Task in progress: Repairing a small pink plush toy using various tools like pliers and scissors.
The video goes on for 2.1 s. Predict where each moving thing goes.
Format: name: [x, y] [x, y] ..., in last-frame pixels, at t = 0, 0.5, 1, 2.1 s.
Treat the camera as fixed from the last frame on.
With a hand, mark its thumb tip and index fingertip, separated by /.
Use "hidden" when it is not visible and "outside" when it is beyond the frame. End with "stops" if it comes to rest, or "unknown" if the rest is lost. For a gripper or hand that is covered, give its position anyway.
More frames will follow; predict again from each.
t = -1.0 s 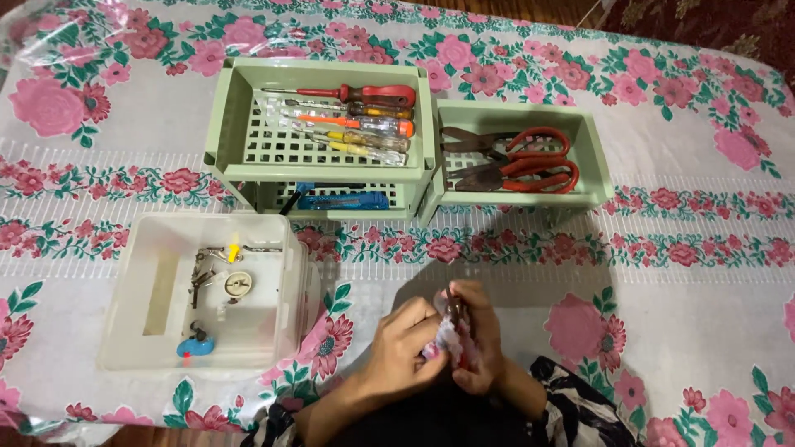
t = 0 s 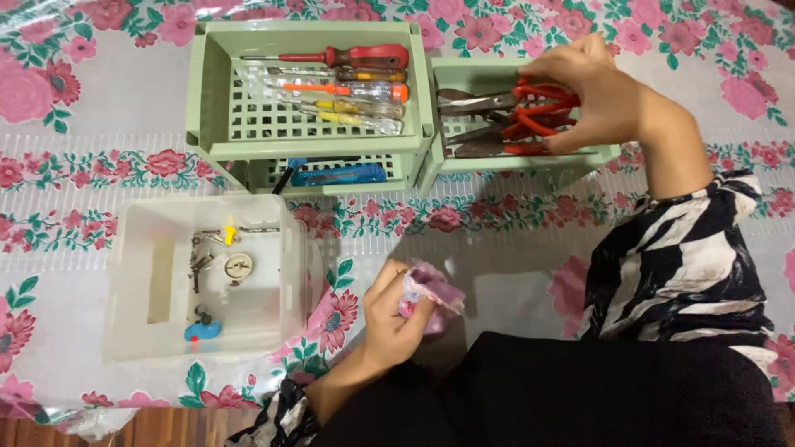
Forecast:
small pink fabric piece: [430, 296] [420, 284] [393, 336] [399, 341]
red-handled scissors: [519, 103] [513, 107] [441, 169] [441, 169]
left hand: [429, 291]/[432, 280] [418, 287]/[413, 274] [384, 355]/[370, 339] [384, 359]/[374, 337]
right hand: [551, 144]/[526, 75] [555, 144]/[538, 85] [434, 186]/[414, 171] [263, 216]/[255, 210]

